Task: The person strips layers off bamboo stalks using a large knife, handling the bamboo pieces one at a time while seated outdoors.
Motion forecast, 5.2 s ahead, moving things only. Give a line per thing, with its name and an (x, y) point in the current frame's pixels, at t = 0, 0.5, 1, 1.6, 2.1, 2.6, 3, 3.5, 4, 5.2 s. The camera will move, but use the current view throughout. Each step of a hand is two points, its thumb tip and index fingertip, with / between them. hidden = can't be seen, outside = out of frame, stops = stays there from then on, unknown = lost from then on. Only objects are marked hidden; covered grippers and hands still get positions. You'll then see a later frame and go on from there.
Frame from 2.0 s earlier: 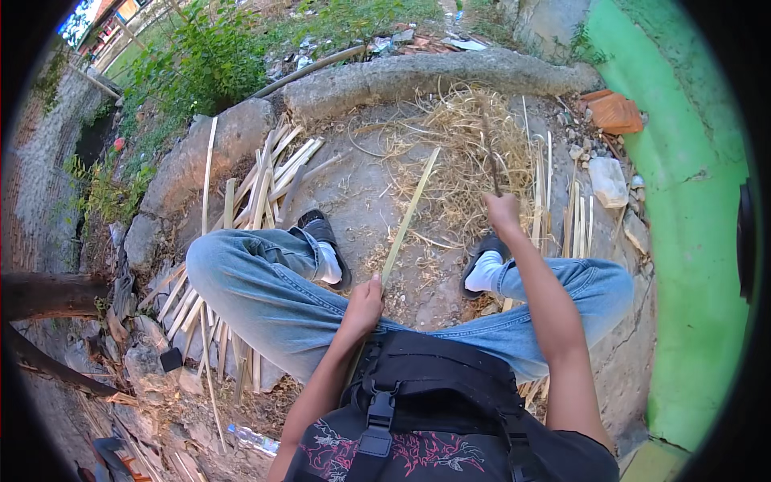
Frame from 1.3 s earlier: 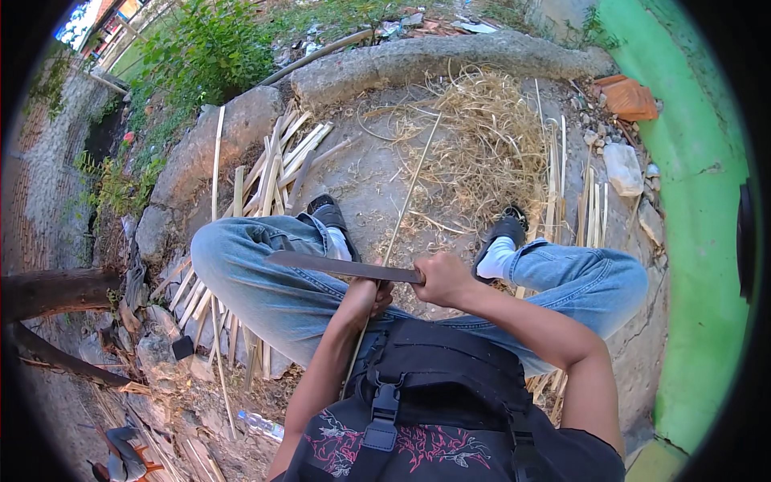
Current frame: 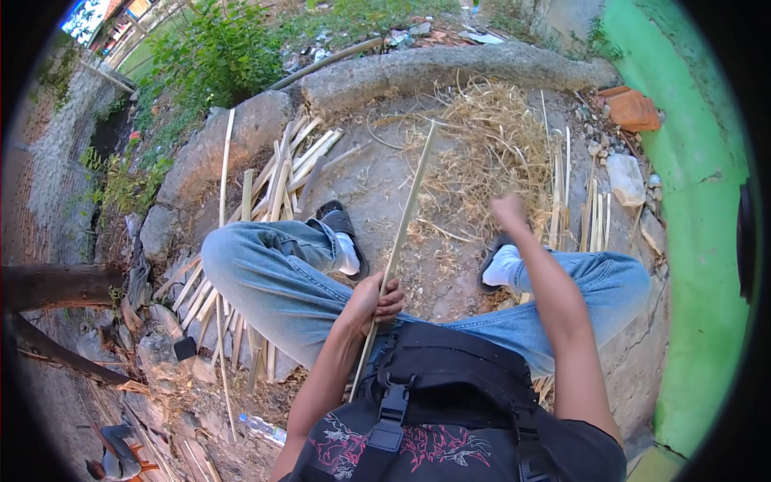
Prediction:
large dark-bladed knife: (492, 181) (445, 199) (370, 249) (368, 253) (523, 165) (380, 255) (528, 153) (380, 244) (543, 178) (371, 252)
long split bamboo strip: (392, 261) (398, 249) (399, 251) (400, 250) (395, 252) (406, 248) (397, 259) (401, 265) (383, 263) (400, 246)
left hand: (387, 266)/(387, 284) (397, 266)/(402, 267) (389, 257)/(401, 280) (388, 261)/(391, 287) (384, 259)/(390, 285) (391, 262)/(393, 290) (389, 262)/(392, 290) (405, 279)/(403, 287) (386, 280)/(386, 287) (390, 252)/(391, 275)
right hand: (494, 199)/(499, 204) (454, 214)/(460, 220) (425, 267)/(437, 263) (423, 263)/(433, 261) (508, 188)/(508, 197) (439, 261)/(448, 258) (521, 184)/(521, 192) (436, 263)/(448, 259) (537, 200)/(535, 204) (424, 271)/(435, 269)

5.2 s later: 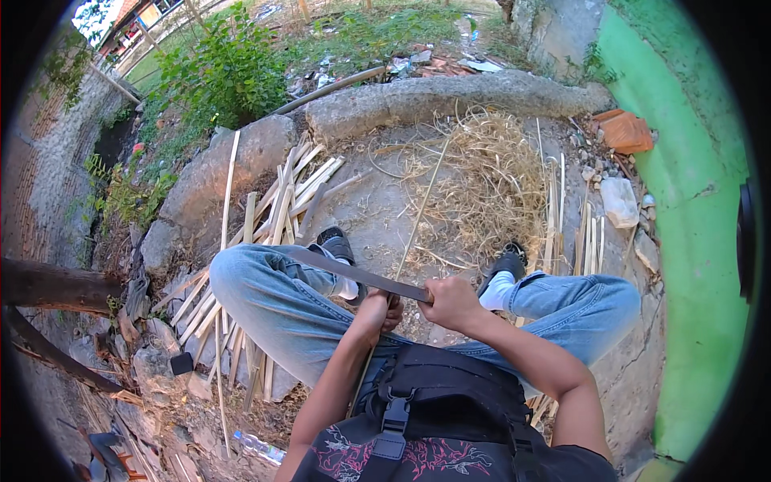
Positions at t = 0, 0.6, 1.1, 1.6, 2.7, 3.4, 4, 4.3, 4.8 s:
large dark-bladed knife: (371, 278) (525, 195) (442, 216) (516, 190) (457, 219) (518, 182) (499, 183) (498, 180) (540, 193)
long split bamboo strip: (399, 272) (399, 280) (396, 281) (391, 278) (306, 309) (278, 318) hidden (43, 321) (305, 291)
left hand: (389, 278)/(391, 300) (392, 277)/(391, 303) (390, 281)/(389, 308) (379, 266)/(383, 303) (306, 315)/(307, 324) (277, 322)/(277, 326) unknown
right hand: (422, 296)/(433, 294) (508, 216)/(509, 222) (460, 234)/(466, 235) (495, 209)/(500, 216) (441, 233)/(455, 243) (502, 203)/(504, 214) (485, 216)/(489, 232) (483, 216)/(488, 236) (491, 213)/(486, 214)

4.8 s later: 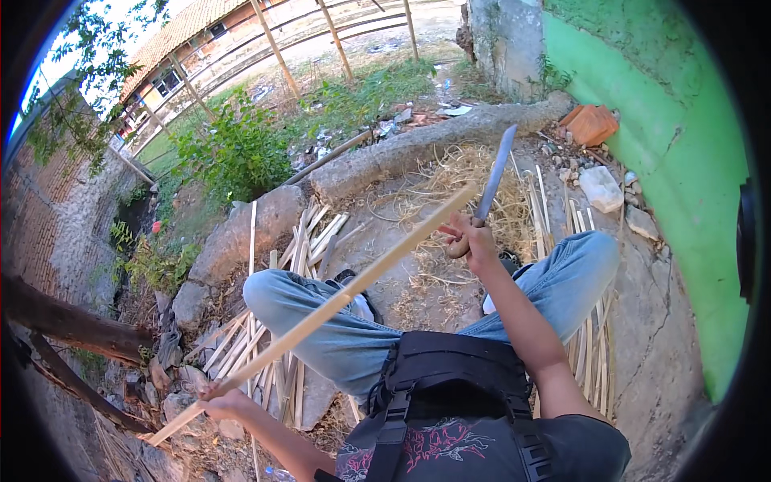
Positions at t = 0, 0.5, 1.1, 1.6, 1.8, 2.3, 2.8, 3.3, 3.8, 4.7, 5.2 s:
large dark-bladed knife: (492, 187) (512, 186) (490, 168) (392, 282) (385, 286) (481, 168) (390, 293) (482, 175) (419, 210) (419, 221) (397, 278)
long split bamboo strip: (325, 311) (371, 320) (391, 306) (397, 299) (398, 294) (405, 306) (402, 300) (403, 305) (400, 296) (401, 288) (397, 290)
left hand: (197, 404)/(202, 393) (260, 395)/(280, 423) (389, 302)/(391, 319) (392, 283)/(399, 303) (394, 287)/(399, 308) (400, 297)/(405, 317) (396, 297)/(397, 317) (398, 298)/(399, 318) (397, 294)/(400, 312) (401, 287)/(403, 304) (393, 286)/(399, 304)
right hand: (457, 213)/(455, 216) (470, 201)/(472, 204) (462, 200)/(473, 214) (416, 295)/(443, 292) (415, 293)/(442, 286) (489, 182)/(503, 209) (420, 296)/(443, 289) (487, 188)/(491, 220) (437, 221)/(464, 239) (438, 235)/(461, 245) (424, 278)/(445, 276)

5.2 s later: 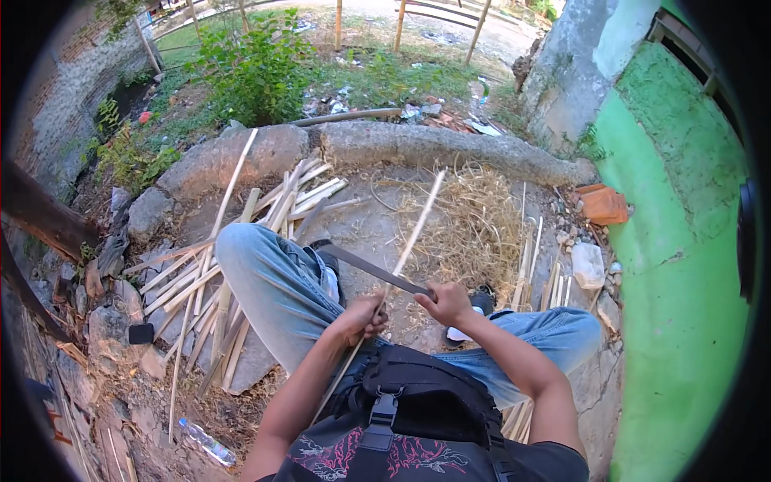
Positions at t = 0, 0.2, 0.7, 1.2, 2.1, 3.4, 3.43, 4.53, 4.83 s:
large dark-bladed knife: (388, 277) (473, 212) (451, 250) (373, 297) (412, 251) (472, 242) (493, 254) (386, 275) (387, 275)
long split bamboo strip: (385, 292) (391, 305) (393, 302) (391, 297) (388, 306) (379, 311) (386, 310) stops
left hand: (383, 286)/(382, 307) (388, 296)/(386, 317) (395, 307)/(400, 311) (396, 312)/(391, 318) (394, 308)/(390, 322) (393, 314)/(383, 326) (395, 314)/(385, 326) (390, 315)/(386, 313) (389, 316)/(385, 314)
right hand: (418, 290)/(434, 293) (475, 236)/(480, 259) (456, 254)/(469, 280) (406, 317)/(430, 318) (430, 272)/(447, 290) (476, 255)/(480, 272) (490, 255)/(491, 273) (407, 296)/(424, 305) (404, 296)/(420, 304)

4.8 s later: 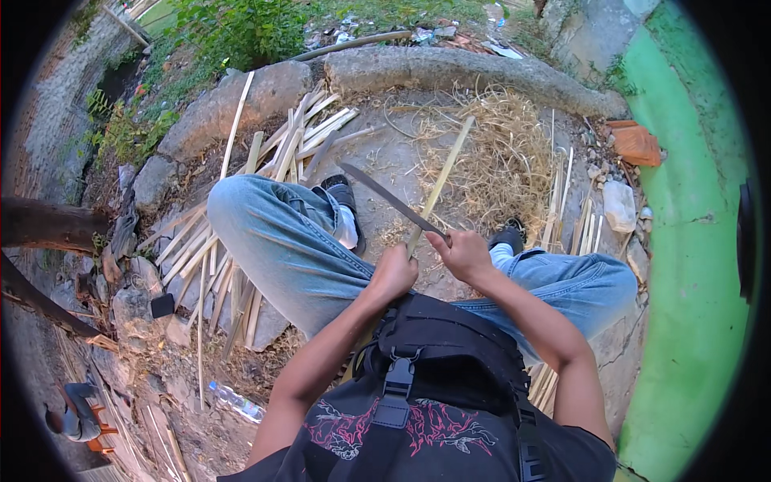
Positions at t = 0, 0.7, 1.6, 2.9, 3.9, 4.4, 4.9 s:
large dark-bladed knife: (405, 210) (417, 199) (453, 194) (481, 149) (400, 211) (397, 214) (419, 180)
left hand: (409, 256)/(405, 253) (416, 257)/(411, 255) (415, 261)/(409, 257) (423, 246)/(415, 254) (413, 233)/(417, 250) stops
right hand: (426, 235)/(444, 241) (434, 227)/(450, 236) (454, 206)/(467, 221) (496, 176)/(503, 210) (429, 239)/(447, 245) (423, 241)/(444, 248) (437, 214)/(451, 229)

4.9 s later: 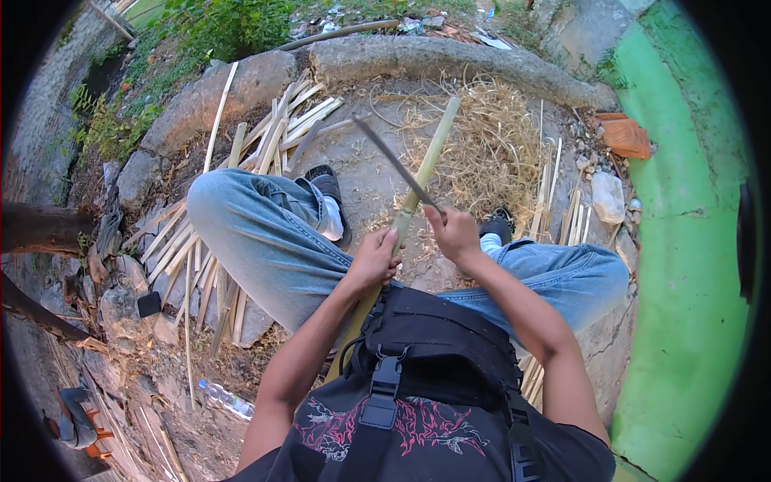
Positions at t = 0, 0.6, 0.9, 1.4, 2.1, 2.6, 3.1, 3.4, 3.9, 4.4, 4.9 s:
large dark-bladed knife: (405, 174) (426, 189) (389, 201) (415, 185) (446, 152) (521, 135) (377, 208) (384, 207) (382, 207) (457, 158) (429, 168)
long split bamboo strip: (396, 236) (395, 231) (394, 233) (397, 239) (394, 240) (389, 220) (385, 228) (387, 233) (391, 233) (388, 251) (385, 246)
left hand: (395, 226)/(401, 243) (391, 227)/(398, 246) (390, 226)/(393, 249) (391, 234)/(387, 259) (388, 242)/(380, 266) (390, 225)/(390, 236) (387, 229)/(395, 243) (391, 237)/(391, 247) (391, 238)/(391, 250) (392, 251)/(391, 265) (388, 249)/(386, 263)
right hand: (423, 208)/(438, 222) (441, 192)/(449, 211) (419, 227)/(437, 233) (430, 203)/(444, 218) (472, 173)/(485, 197) (508, 158)/(513, 185) (429, 235)/(436, 234) (437, 217)/(441, 215) (435, 225)/(439, 223) (477, 191)/(478, 193) (468, 191)/(473, 192)

